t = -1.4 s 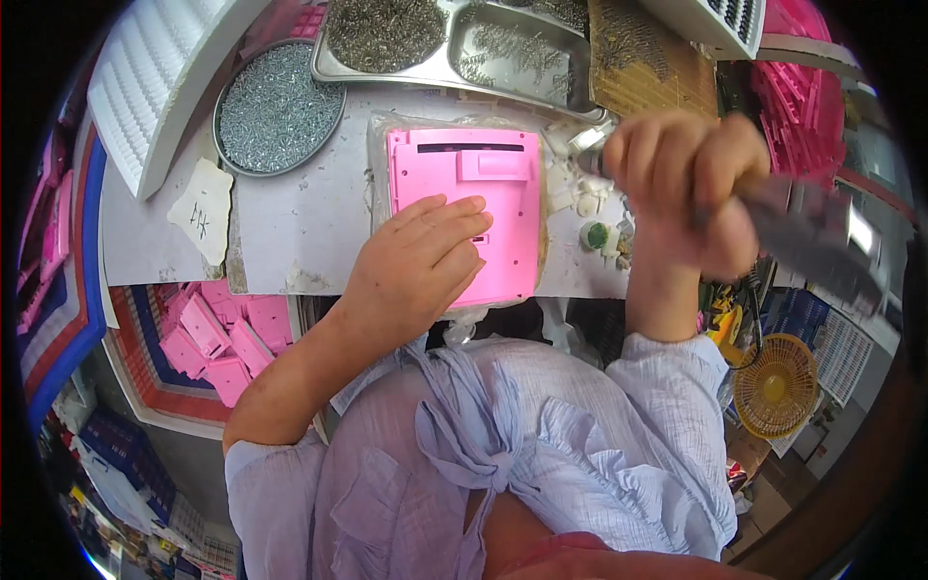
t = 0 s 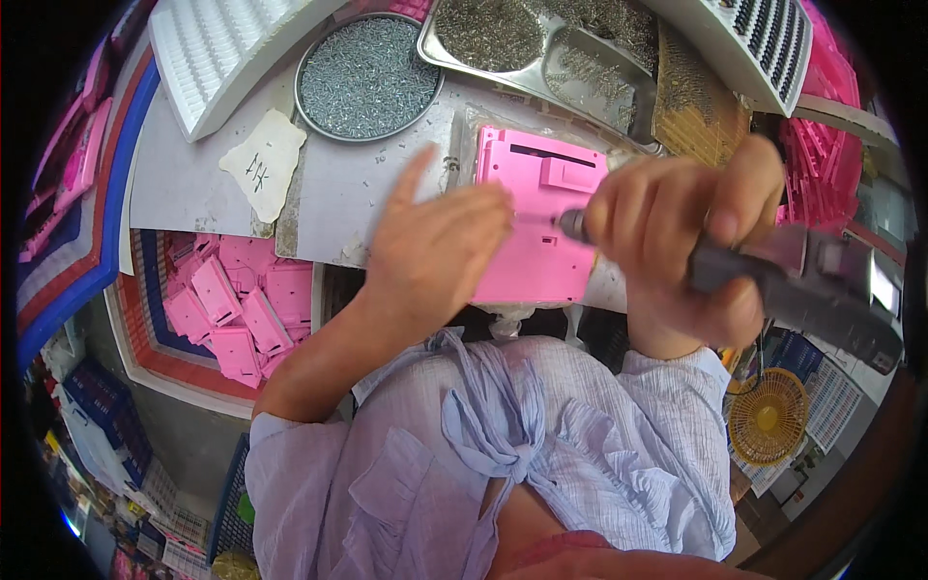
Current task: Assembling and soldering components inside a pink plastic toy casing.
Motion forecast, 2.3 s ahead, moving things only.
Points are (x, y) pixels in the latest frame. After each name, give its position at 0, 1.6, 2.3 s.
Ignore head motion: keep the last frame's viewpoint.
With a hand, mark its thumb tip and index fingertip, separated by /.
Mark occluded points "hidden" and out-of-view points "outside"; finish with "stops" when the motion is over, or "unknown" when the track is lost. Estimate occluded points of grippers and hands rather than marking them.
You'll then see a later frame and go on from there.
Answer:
gray electric screwdriver: (747, 270) (708, 312) (656, 362)
left hand: (498, 235)/(495, 226) (484, 236)/(473, 212) (389, 111)/(360, 120)
right hand: (742, 316)/(727, 216) (694, 341)/(653, 232) (480, 321)/(516, 294)

